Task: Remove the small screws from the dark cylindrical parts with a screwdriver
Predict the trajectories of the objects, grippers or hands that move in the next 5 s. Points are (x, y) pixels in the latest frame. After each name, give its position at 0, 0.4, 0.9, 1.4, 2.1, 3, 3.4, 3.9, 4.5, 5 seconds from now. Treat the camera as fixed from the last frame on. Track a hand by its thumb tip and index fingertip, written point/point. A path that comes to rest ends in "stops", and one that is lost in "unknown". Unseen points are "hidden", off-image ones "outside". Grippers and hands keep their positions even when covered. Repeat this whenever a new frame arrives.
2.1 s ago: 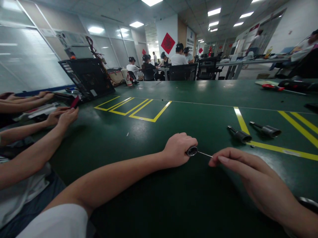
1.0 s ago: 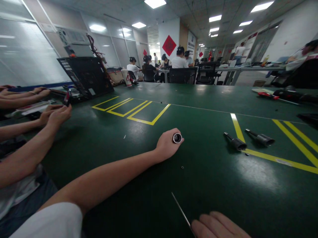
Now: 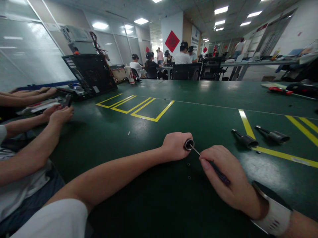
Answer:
dark cylindrical metal socket: (189, 144) (191, 147) (190, 145) (189, 142) (189, 143) (186, 140) (185, 137) (186, 140) stops
purple-handled screwdriver: (209, 163) (211, 163) (196, 161) (213, 155) (209, 154) (206, 150) (206, 147) (207, 147) (207, 147) (211, 146)
left hand: (192, 146)/(190, 145) (190, 147)/(191, 147) (189, 146)/(189, 146) (190, 143)/(190, 142) (192, 143)/(189, 142) (186, 139)/(186, 140) (188, 138)/(186, 138) (185, 138)/(186, 139) (187, 139)/(187, 140) (187, 140)/(188, 141)
right hand: (204, 163)/(200, 166) (206, 159)/(205, 169) (196, 175)/(195, 179) (212, 153)/(208, 161) (212, 149)/(207, 158) (210, 147)/(204, 152) (211, 141)/(207, 146) (212, 141)/(207, 146) (212, 140)/(207, 145) (215, 139)/(213, 144)

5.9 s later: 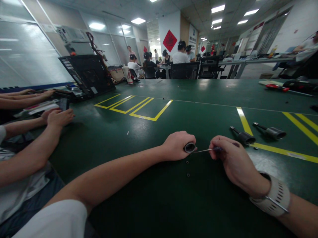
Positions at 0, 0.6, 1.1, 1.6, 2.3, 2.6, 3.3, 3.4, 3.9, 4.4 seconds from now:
dark cylindrical metal socket: (189, 147) (184, 136) (169, 117) (166, 132) (188, 159) (188, 162) (197, 174) (197, 176) (192, 177) (194, 180)
purple-handled screwdriver: (212, 149) (213, 139) (186, 180) (211, 204) (245, 228) (240, 229) outside outside outside outside
left hand: (196, 150)/(192, 148) (193, 138)/(188, 136) (182, 118)/(174, 122) (182, 136)/(174, 130) (189, 169)/(192, 150) (188, 170)/(192, 152) (198, 186)/(204, 162) (199, 186)/(203, 163) (196, 179)/(200, 168) (199, 182)/(202, 169)
right hand: (211, 141)/(211, 149) (214, 135)/(212, 139) (187, 187)/(175, 190) (210, 212)/(195, 209) (232, 218)/(232, 235) (226, 223)/(224, 234) outside outside outside outside

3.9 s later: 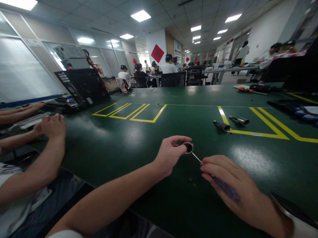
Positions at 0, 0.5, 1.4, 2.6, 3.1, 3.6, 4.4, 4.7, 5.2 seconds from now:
purple-handled screwdriver: (211, 175) (209, 174) (209, 177) (214, 164) (212, 175) (221, 175) (215, 173) (211, 177) (211, 175)
left hand: (190, 148)/(192, 141) (192, 149)/(193, 142) (190, 147)/(191, 141) (187, 144)/(187, 136) (187, 144)/(185, 137) (191, 147)/(193, 139) (193, 149)/(197, 144) stops
right hand: (207, 180)/(197, 170) (206, 178)/(197, 172) (206, 179)/(197, 173) (210, 154)/(210, 164) (206, 174)/(208, 184) (218, 178)/(208, 174) (210, 174)/(203, 169) (207, 176)/(201, 175) (208, 176)/(200, 175)

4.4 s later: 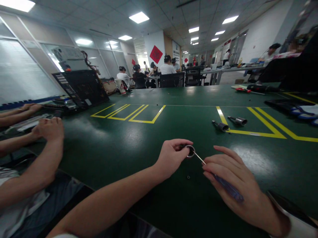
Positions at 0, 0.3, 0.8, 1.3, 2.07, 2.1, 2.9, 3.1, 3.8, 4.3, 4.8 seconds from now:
dark cylindrical metal socket: (189, 151) (189, 151) (189, 151) (189, 150) (186, 147) (184, 145) (185, 138) (184, 140) (193, 149) (191, 152) (190, 151)
purple-handled screwdriver: (213, 173) (209, 177) (209, 175) (209, 176) (220, 165) (221, 161) (204, 180) (212, 188) (214, 172) (209, 180) (209, 178)
small ring-shaped screw: (188, 177) (188, 177) (188, 177) (188, 177) (188, 177) (188, 177) (186, 172) (188, 161) hidden hidden hidden
left hand: (192, 149)/(195, 144) (192, 149)/(195, 145) (192, 149)/(195, 143) (192, 148)/(194, 143) (188, 146)/(190, 141) (188, 145)/(189, 139) (186, 141)/(182, 135) (185, 140)/(185, 135) (194, 154)/(197, 143) (191, 151)/(197, 143) (191, 150)/(196, 142)
right hand: (208, 174)/(201, 169) (205, 176)/(199, 175) (206, 176)/(199, 175) (206, 178)/(199, 177) (211, 165)/(205, 164) (213, 161)/(207, 161) (201, 180)/(199, 187) (208, 189)/(203, 192) (210, 174)/(202, 170) (205, 179)/(199, 179) (206, 178)/(199, 177)

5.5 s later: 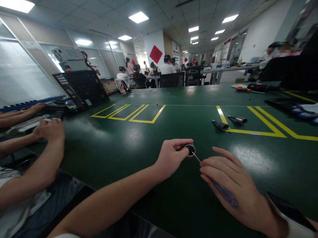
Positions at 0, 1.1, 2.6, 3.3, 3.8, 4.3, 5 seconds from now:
dark cylindrical metal socket: (190, 150) (190, 151) (177, 118) (179, 122) (180, 125) (179, 122) (180, 125)
purple-handled screwdriver: (209, 176) (207, 177) (193, 117) (190, 120) (192, 126) stops
left hand: (191, 149)/(195, 141) (192, 149)/(195, 144) (184, 122)/(180, 121) (184, 122)/(181, 124) (183, 124)/(181, 126) (184, 122)/(180, 124) (185, 126)/(181, 127)
right hand: (208, 177)/(199, 175) (207, 177)/(199, 178) (188, 117)/(187, 118) (191, 119)/(189, 121) (189, 127)/(187, 128) (193, 122)/(191, 123) (194, 123)/(190, 124)

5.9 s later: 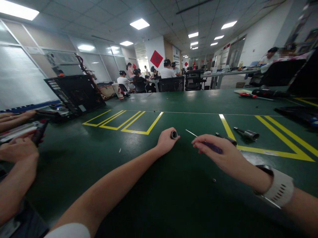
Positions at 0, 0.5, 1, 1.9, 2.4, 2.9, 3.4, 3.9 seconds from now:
dark cylindrical metal socket: (174, 135) (174, 134) (174, 134) (179, 141) stops
purple-handled screwdriver: (203, 141) (200, 161) (195, 139) (192, 143) (195, 148) (193, 142) stops
left hand: (179, 137)/(176, 137) (181, 137)/(177, 137) (180, 137)/(177, 135) (184, 143)/(182, 143) (181, 141)/(181, 142) (184, 142)/(181, 142) (180, 142)/(181, 143) (183, 142)/(181, 142)
right hand: (198, 146)/(192, 145) (201, 167)/(193, 169) (190, 142)/(183, 138) (194, 142)/(193, 145) (191, 147)/(189, 150) (196, 139)/(194, 142) (193, 144)/(191, 147) (197, 139)/(195, 143)

